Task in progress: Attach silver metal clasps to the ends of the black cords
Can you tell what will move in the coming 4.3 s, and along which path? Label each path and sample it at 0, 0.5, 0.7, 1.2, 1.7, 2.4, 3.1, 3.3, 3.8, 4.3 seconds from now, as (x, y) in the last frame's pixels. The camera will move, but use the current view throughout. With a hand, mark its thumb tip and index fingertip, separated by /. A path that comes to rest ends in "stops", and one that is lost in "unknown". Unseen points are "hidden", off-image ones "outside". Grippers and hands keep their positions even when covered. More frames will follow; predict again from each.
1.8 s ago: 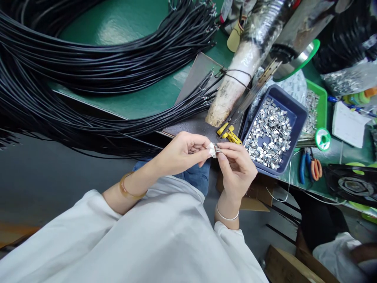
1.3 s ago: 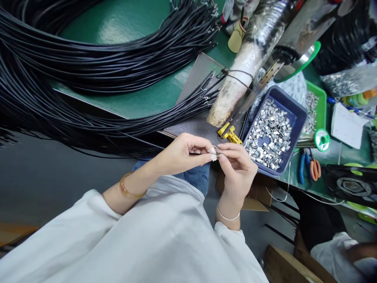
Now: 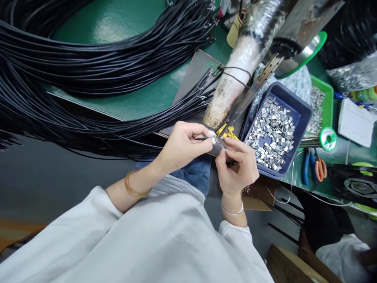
black cord: (200, 139) (200, 138) (200, 139) (199, 140) (200, 139) (201, 143) (198, 150) (199, 151) (199, 144) (199, 144)
left hand: (215, 143)/(216, 144) (216, 141)/(216, 145) (217, 144)/(218, 145) (214, 145)/(217, 145) (215, 141)/(215, 147) (216, 146)/(213, 150) (209, 149)/(214, 148) (209, 150)/(210, 155) (212, 142)/(208, 149) (213, 143)/(208, 150)

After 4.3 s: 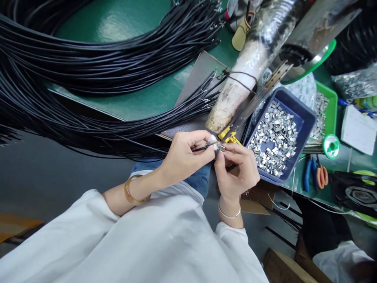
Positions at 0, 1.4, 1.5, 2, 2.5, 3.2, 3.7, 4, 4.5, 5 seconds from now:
black cord: (201, 148) (202, 150) (202, 149) (201, 148) (198, 167) hidden hidden hidden hidden hidden
silver metal clasp: (219, 146) (221, 146) (221, 145) (220, 145) (217, 170) hidden hidden hidden hidden hidden
black cord: hidden hidden hidden hidden hidden (188, 117) (174, 146) (191, 152) (197, 151) (199, 159)
silver metal clasp: hidden hidden hidden hidden hidden hidden (279, 151) (240, 156) (219, 152) (220, 157)
thin silver solder wire: (280, 208) (281, 210) (281, 209) (280, 207) (283, 210) (285, 213) (285, 215) (284, 222) (288, 217) (288, 216)
left hand: (215, 148)/(211, 154) (214, 148)/(211, 157) (214, 147)/(212, 156) (215, 146)/(214, 154) (206, 169)/(207, 175) (191, 113)/(194, 113) (197, 149)/(192, 146) (208, 163)/(207, 159) (219, 160)/(213, 162) (217, 164)/(215, 164)

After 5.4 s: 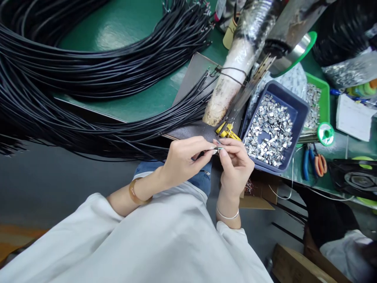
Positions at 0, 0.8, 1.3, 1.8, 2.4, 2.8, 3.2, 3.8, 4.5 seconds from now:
black cord: (203, 153) (195, 140) (196, 138) (199, 136) (198, 137) (200, 138) (200, 137) (201, 143) (200, 147)
silver metal clasp: (219, 149) (216, 144) (216, 141) (218, 135) (216, 136) (219, 138) (219, 136) (220, 142) (215, 148)
thin silver solder wire: (282, 198) (277, 197) (280, 196) (280, 193) (280, 191) (279, 191) (278, 189) (278, 192) (276, 195)
left hand: (213, 150)/(215, 154) (218, 147)/(213, 147) (214, 142)/(211, 149) (217, 138)/(218, 141) (216, 139)/(216, 143) (215, 141)/(217, 144) (216, 140)/(217, 142) (214, 145)/(215, 146) (210, 146)/(211, 151)

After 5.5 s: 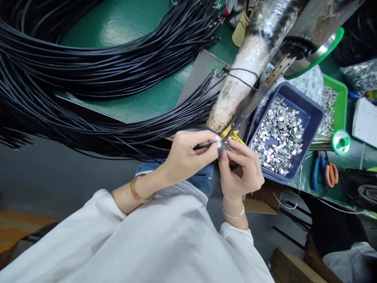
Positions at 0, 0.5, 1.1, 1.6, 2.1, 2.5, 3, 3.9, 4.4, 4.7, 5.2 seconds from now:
black cord: (203, 145) (202, 146) (175, 142) hidden hidden hidden hidden hidden hidden hidden hidden
silver metal clasp: (223, 145) (222, 143) (190, 135) hidden hidden hidden hidden hidden hidden hidden hidden
black cord: hidden hidden hidden (155, 66) (113, 58) (169, 132) (198, 151) (201, 156) (199, 148) (200, 149) (200, 146)
silver metal clasp: hidden hidden hidden hidden (272, 148) (282, 145) (228, 155) (220, 153) (223, 150) (221, 152) (220, 148)
thin silver solder wire: (287, 208) (286, 205) (289, 211) (290, 214) (292, 213) (294, 213) (292, 224) (287, 219) (288, 217) stops
left hand: (217, 144)/(218, 150) (214, 146)/(218, 151) (191, 140)/(193, 139) (157, 82)/(159, 86) (120, 71)/(136, 88) (189, 138)/(185, 134) (217, 158)/(214, 157) (213, 156)/(213, 160) (216, 155)/(212, 156) (216, 156)/(213, 157) (215, 149)/(214, 154)
right hand: (223, 152)/(224, 152) (220, 153)/(223, 156) (290, 160)/(293, 164) (270, 147)/(270, 151) (270, 146)/(269, 150) (285, 143)/(284, 149) (229, 158)/(228, 160) (222, 155)/(221, 155) (228, 161)/(228, 160) (233, 160)/(234, 160) (221, 158)/(222, 159)

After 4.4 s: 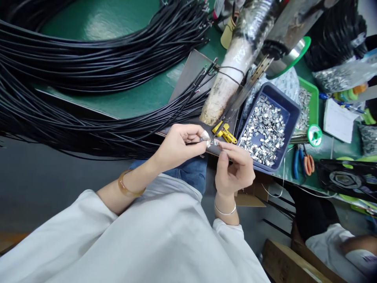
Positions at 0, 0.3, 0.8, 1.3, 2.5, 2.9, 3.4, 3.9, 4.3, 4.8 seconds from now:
black cord: (193, 141) (194, 143) (194, 139) (196, 134) (196, 136) (196, 136) (197, 136) (196, 138) (196, 139) (196, 146)
silver metal clasp: (216, 142) (214, 145) (213, 141) (214, 135) (215, 137) (215, 137) (216, 137) (216, 137) (216, 136) (213, 146)
thin silver solder wire: (273, 196) (275, 195) (276, 196) (275, 192) (273, 190) stops
left hand: (209, 147)/(206, 149) (209, 148)/(207, 150) (209, 142)/(207, 147) (211, 136)/(212, 141) (210, 140)/(210, 144) (210, 140)/(208, 144) (212, 140)/(210, 144) (210, 140)/(208, 145) (212, 141)/(209, 145) (209, 148)/(210, 153)
right hand: (220, 153)/(221, 151) (225, 151)/(226, 151) (214, 151)/(215, 151) (217, 146)/(217, 146) (216, 144)/(217, 143) (216, 145)/(218, 148) (216, 143)/(217, 144) (217, 145)/(219, 148) (217, 143)/(218, 143) (215, 145)/(215, 146)

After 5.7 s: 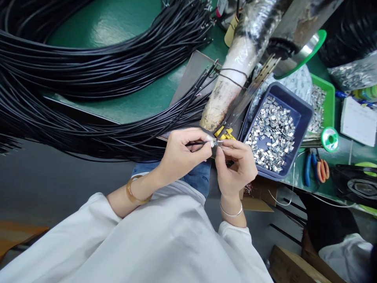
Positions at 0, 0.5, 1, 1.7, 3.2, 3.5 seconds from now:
black cord: (197, 143) (197, 143) (195, 145) (195, 146) (195, 150) (198, 146)
left hand: (211, 144)/(212, 151) (210, 144)/(214, 150) (210, 146)/(211, 149) (212, 146)/(212, 148) (210, 152)/(209, 156) (212, 146)/(215, 148)
right hand: (217, 149)/(220, 150) (218, 150)/(220, 154) (216, 152)/(217, 154) (219, 151)/(221, 155) (218, 156)/(221, 159) (218, 148)/(219, 149)

